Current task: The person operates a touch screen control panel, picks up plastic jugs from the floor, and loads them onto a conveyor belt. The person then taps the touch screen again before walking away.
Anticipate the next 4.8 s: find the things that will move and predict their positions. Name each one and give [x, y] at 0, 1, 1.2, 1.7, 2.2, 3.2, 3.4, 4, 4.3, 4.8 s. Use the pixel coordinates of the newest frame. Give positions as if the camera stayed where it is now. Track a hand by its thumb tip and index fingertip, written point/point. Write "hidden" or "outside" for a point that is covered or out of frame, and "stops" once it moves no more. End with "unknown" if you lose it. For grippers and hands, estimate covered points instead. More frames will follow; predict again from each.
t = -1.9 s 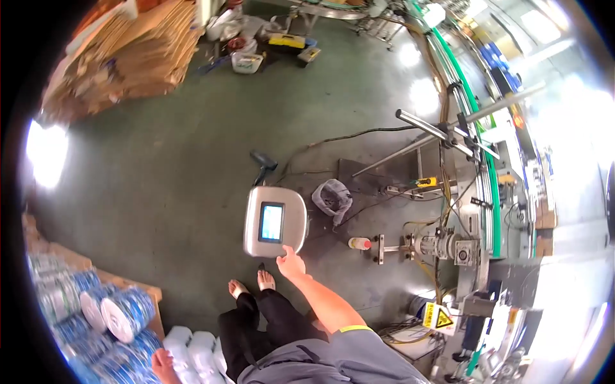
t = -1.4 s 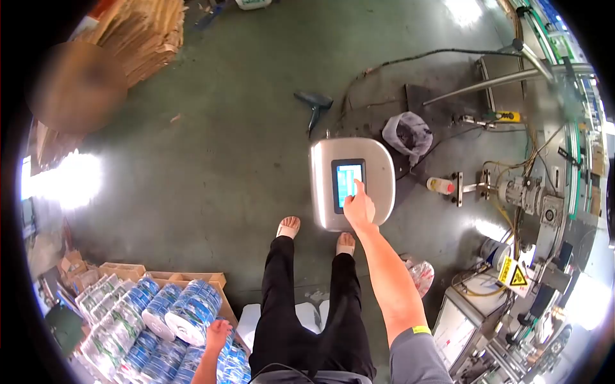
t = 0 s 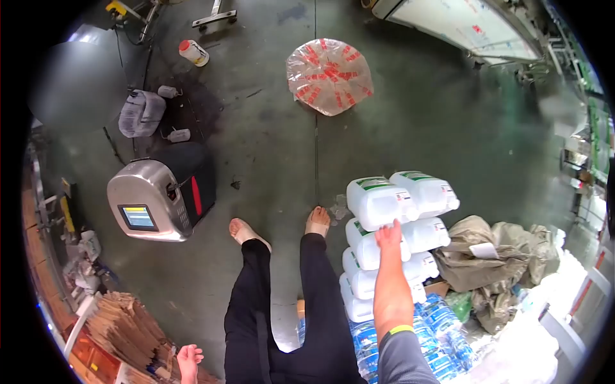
left hand: [189, 345]/[195, 347] [89, 166]/[136, 156] unknown

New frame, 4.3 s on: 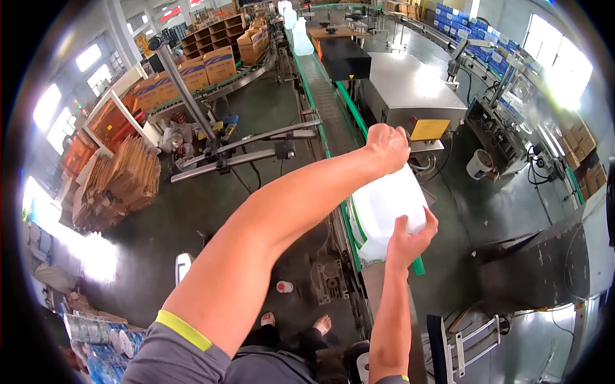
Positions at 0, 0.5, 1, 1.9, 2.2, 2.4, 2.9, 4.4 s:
white plastic jug with green label: [387, 208] [381, 196] [364, 164] [350, 141] [350, 141] [351, 133] [316, 72] [316, 72]
left hand: [402, 150]/[393, 140] [393, 142]/[386, 136] [218, 305]/[213, 308] [183, 362]/[181, 364] [184, 366]/[181, 367] [187, 360]/[182, 359] [191, 293]/[190, 297] [206, 368]/[205, 363]
right hand: [404, 220]/[424, 209] [403, 198]/[418, 190] [383, 159]/[399, 147] [368, 125]/[378, 115] [363, 125]/[380, 114] [350, 141]/[386, 124] [279, 290]/[289, 266] outside

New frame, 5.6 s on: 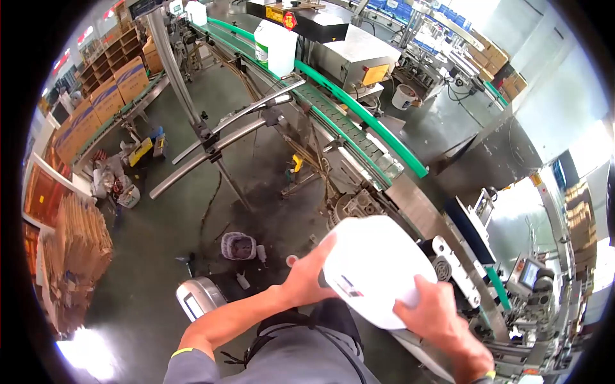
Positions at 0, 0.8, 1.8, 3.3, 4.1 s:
white plastic jug with green label: [378, 271] [459, 173] [429, 143] [391, 96] [367, 85]
left hand: [344, 291]/[334, 237] [440, 186]/[433, 157] [425, 105]/[414, 104] [283, 340]/[277, 351] [299, 370]/[301, 375]
right hand: [397, 302]/[414, 295] [475, 176]/[480, 175] [446, 146]/[454, 136] [397, 97]/[405, 88] [369, 75]/[374, 68]

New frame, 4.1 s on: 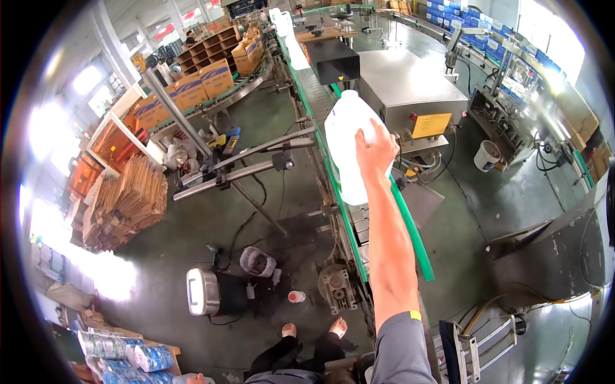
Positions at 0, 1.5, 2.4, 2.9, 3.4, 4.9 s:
white plastic jug with green label: [356, 146] [293, 61] stops
white plastic jug with green label: hidden outside outside outside [217, 355] [415, 299]
left hand: [201, 374]/[202, 379] [243, 321]/[238, 320] [218, 364]/[219, 363] outside [195, 353]/[195, 312] [430, 245]/[425, 233]
right hand: [360, 132]/[371, 121] outside outside outside [195, 377]/outside [436, 306]/[457, 298]

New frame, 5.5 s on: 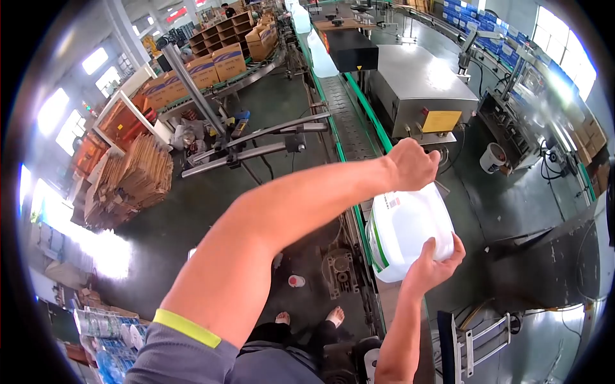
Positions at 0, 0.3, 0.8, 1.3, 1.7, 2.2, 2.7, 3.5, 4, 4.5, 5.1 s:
white plastic jug with green label: [409, 228] [402, 219] [398, 196] [383, 165] [375, 149] [367, 135] [365, 130] [345, 86] stops
left hand: [426, 168]/[419, 163] [431, 157]/[412, 145] [409, 137]/[407, 131] [261, 268]/[252, 266] [194, 361]/[201, 370] [196, 358]/[197, 364] [199, 356]/[200, 363] [237, 279]/[236, 281] [253, 337]/[251, 332] [220, 362]/[219, 357] outside
right hand: [432, 241]/[451, 235] [423, 228]/[442, 222] [417, 201]/[433, 187] [394, 168]/[414, 153] [386, 139]/[399, 126] [377, 118]/[386, 107] [368, 112]/[386, 101] outside outside outside outside

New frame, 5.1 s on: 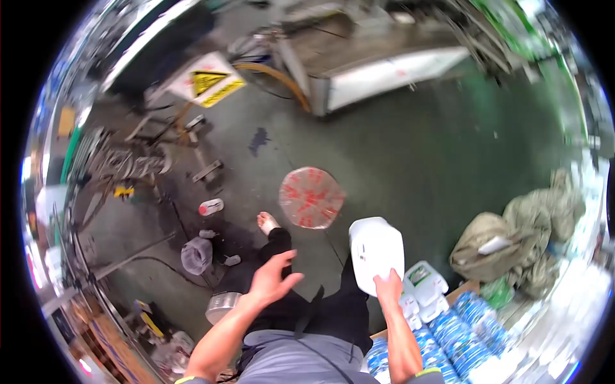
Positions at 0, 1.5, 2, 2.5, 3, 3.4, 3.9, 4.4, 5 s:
white plastic jug with green label: [377, 253] [63, 99] [79, 87] [57, 98] [48, 114] [46, 120] hidden hidden hidden
left hand: [300, 278]/[292, 253] [61, 117]/[55, 135] [72, 103]/[64, 119] unknown

